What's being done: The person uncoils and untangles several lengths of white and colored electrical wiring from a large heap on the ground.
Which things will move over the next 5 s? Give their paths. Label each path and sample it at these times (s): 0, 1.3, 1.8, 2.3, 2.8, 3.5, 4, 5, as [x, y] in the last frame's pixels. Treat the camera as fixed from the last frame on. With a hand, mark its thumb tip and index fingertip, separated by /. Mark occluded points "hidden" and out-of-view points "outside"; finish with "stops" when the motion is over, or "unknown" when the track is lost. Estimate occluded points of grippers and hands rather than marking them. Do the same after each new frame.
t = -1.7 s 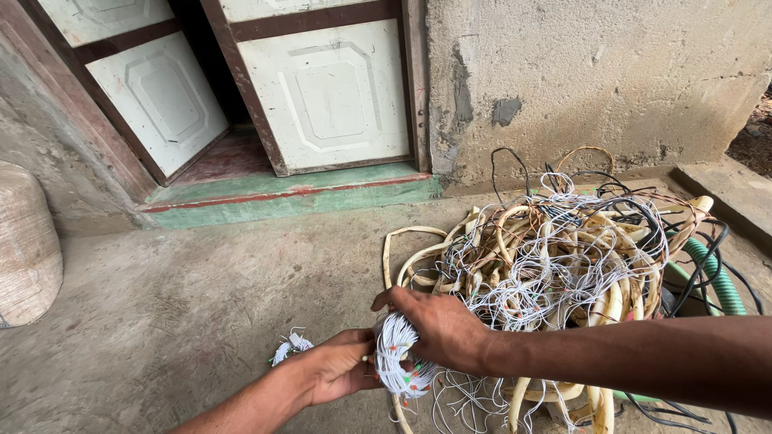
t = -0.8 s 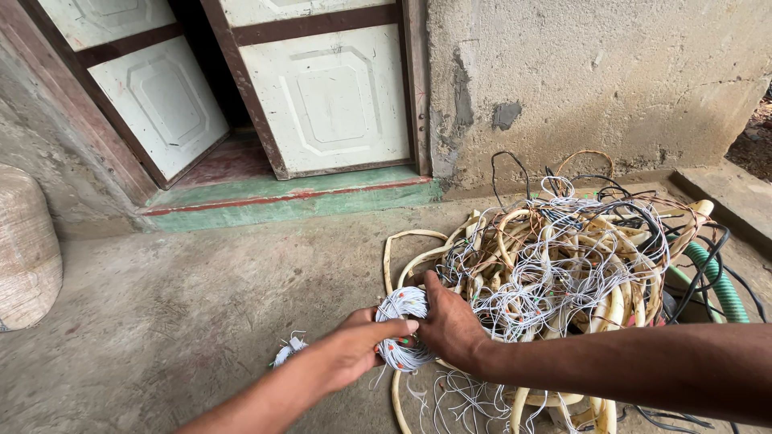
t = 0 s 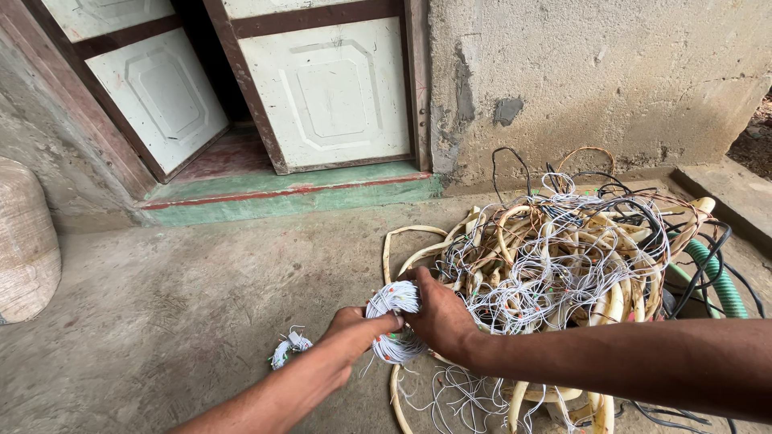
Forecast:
large coil of white string-light wire: [394, 322] [384, 315] [404, 334] [408, 334] [419, 306] [423, 315] [418, 317] [420, 326]
left hand: [397, 324]/[396, 324] [382, 304]/[381, 278] [388, 322]/[399, 304] [406, 359]/[389, 278] [391, 313]/[393, 300] [402, 317]/[395, 303] [398, 312]/[412, 317] [419, 348]/[405, 304]
right hand: [403, 318]/[410, 284] [409, 260]/[398, 261] [412, 268]/[400, 296] [392, 282]/[399, 293] [416, 241]/[417, 273] [404, 250]/[410, 286] [409, 229]/[411, 266] [415, 253]/[421, 285]

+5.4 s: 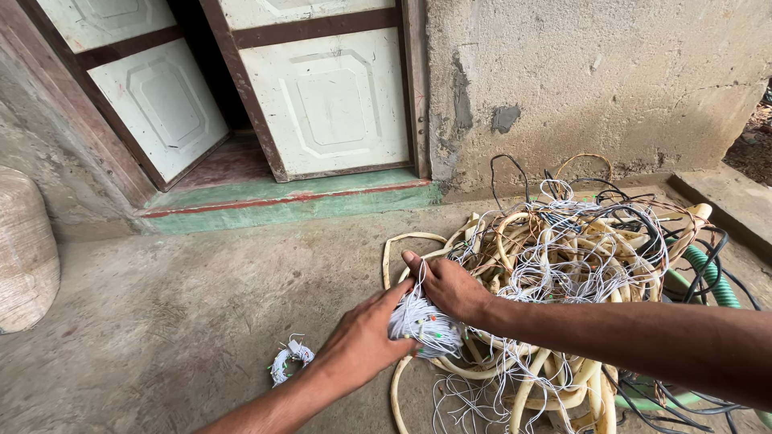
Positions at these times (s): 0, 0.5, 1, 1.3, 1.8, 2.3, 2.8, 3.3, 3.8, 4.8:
large coil of white string-light wire: [423, 323] [401, 357] [400, 352] [386, 352] [373, 358] [418, 336] [416, 334] [415, 378] [407, 363] [400, 340]
left hand: [417, 348]/[403, 279] [414, 354]/[394, 305] [415, 347]/[396, 300] [395, 325]/[393, 313] [392, 334]/[378, 321] [406, 337]/[400, 286] [397, 305]/[409, 279] [416, 312]/[432, 330] [393, 309]/[410, 323] [371, 304]/[382, 310]
right hand: [408, 256]/[431, 300] [395, 259]/[399, 286] [428, 254]/[404, 257] [435, 252]/[409, 256] [428, 229]/[403, 225] [431, 253]/[415, 250] [433, 314]/[421, 314] [439, 263]/[431, 250] [415, 295]/[403, 323] [402, 347]/[409, 306]

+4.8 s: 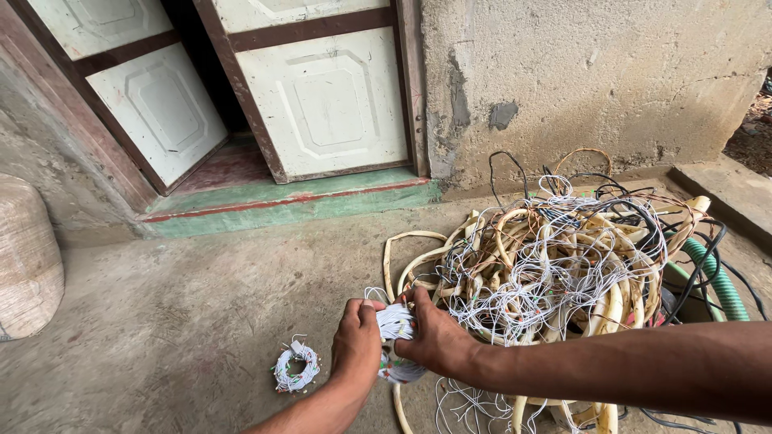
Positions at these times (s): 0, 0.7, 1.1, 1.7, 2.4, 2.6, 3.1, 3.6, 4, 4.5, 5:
large coil of white string-light wire: [397, 339] [400, 351] [394, 367] [391, 354] [399, 341] [396, 344] [404, 346] [405, 326] [410, 329] [402, 338] [365, 335]
left hand: [368, 303]/[378, 309] [380, 329]/[401, 340] [373, 349]/[399, 359] [370, 339]/[392, 348] [392, 342]/[394, 334] [391, 339]/[397, 337] [390, 323]/[399, 330] [404, 349]/[395, 318] [432, 364]/[402, 305] [395, 317]/[387, 297] [378, 328]/[358, 304]
right hand: [398, 345]/[405, 305] [422, 352]/[401, 308] [403, 365]/[377, 315] [414, 341]/[386, 308] [406, 336]/[398, 297] [401, 348]/[375, 279] [406, 329]/[386, 310] [406, 255]/[401, 299] [390, 278]/[403, 293] [405, 242]/[409, 287] [414, 256]/[403, 270]

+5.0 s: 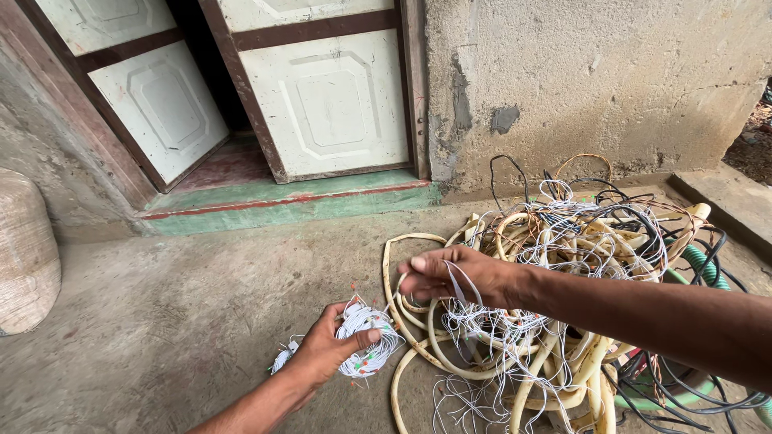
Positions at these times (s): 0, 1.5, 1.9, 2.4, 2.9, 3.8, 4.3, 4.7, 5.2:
large coil of white string-light wire: [367, 339] [418, 373] [415, 364] [419, 362] [415, 375] [426, 396] [432, 409] [421, 415] [404, 402]
left hand: [379, 332]/[359, 307] [390, 321]/[394, 334] [366, 324]/[394, 355] [379, 344]/[398, 376] [381, 335]/[401, 346] [418, 405]/[425, 383] [437, 408]/[444, 388] [407, 353]/[424, 385] [382, 351]/[399, 381]
right hand: [418, 260]/[406, 274] [397, 307]/[394, 308] [399, 290]/[397, 290] [404, 286]/[411, 290] [402, 301]/[410, 306] [381, 292]/[374, 316] [408, 248]/[393, 257] [420, 277]/[416, 294] [411, 373]/[387, 340]

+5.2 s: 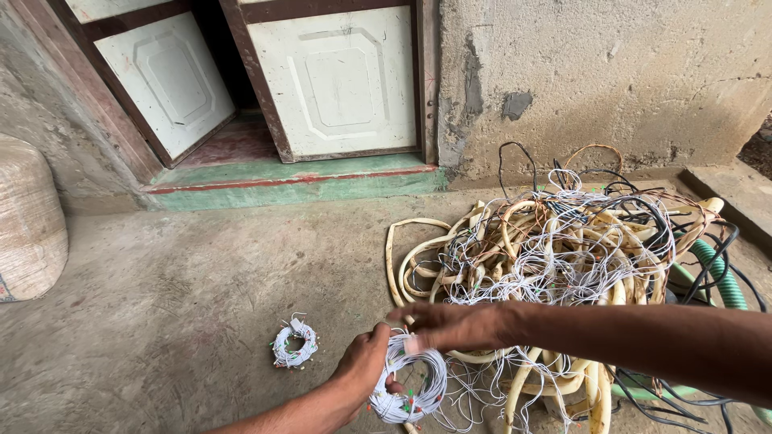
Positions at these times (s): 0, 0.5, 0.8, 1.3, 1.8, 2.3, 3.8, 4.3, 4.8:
large coil of white string-light wire: [407, 379] [399, 379] [400, 386] [396, 372] [407, 387] [406, 394] [405, 368] [398, 353] [398, 351]
left hand: [386, 329]/[402, 359] [376, 332]/[393, 360] [384, 336]/[391, 363] [374, 322]/[389, 336] [390, 343]/[407, 366] [387, 360]/[405, 383] [376, 326]/[395, 348] [382, 315]/[402, 333] [383, 316]/[404, 333]
right hand: [415, 350]/[392, 318] [402, 378]/[391, 340] [409, 382]/[402, 349] [410, 361]/[407, 333] [420, 371]/[405, 337] [415, 378]/[401, 347] [408, 351]/[405, 327] [410, 321]/[394, 303] [411, 338]/[403, 311]

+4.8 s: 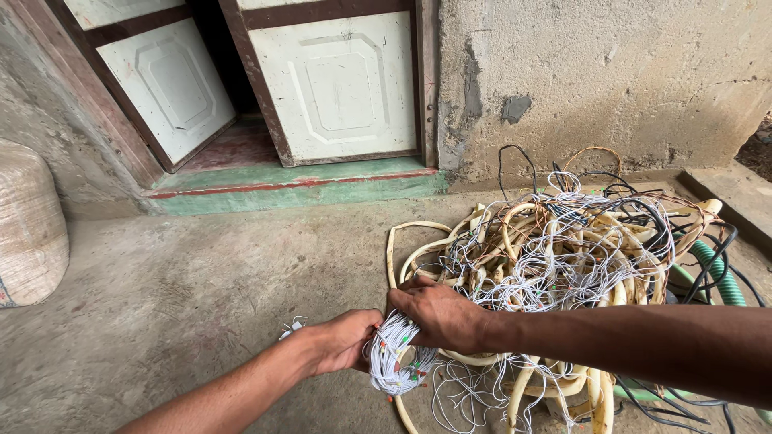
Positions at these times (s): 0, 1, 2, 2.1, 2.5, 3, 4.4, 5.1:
large coil of white string-light wire: [399, 354] [398, 303] [380, 293] [381, 293] [385, 299] [385, 305] [401, 300] [402, 314]
left hand: [384, 320]/[405, 337] [395, 292]/[382, 274] [379, 286]/[370, 273] [380, 285]/[370, 276] [383, 293]/[386, 285] [387, 295]/[388, 293] [396, 255]/[388, 253] [385, 262]/[393, 275]
right hand: [412, 341]/[404, 314] [404, 288]/[406, 266] [388, 288]/[393, 262] [392, 285]/[394, 263] [387, 281]/[349, 264] [395, 274]/[382, 275] [383, 222]/[379, 235] [394, 228]/[389, 247]

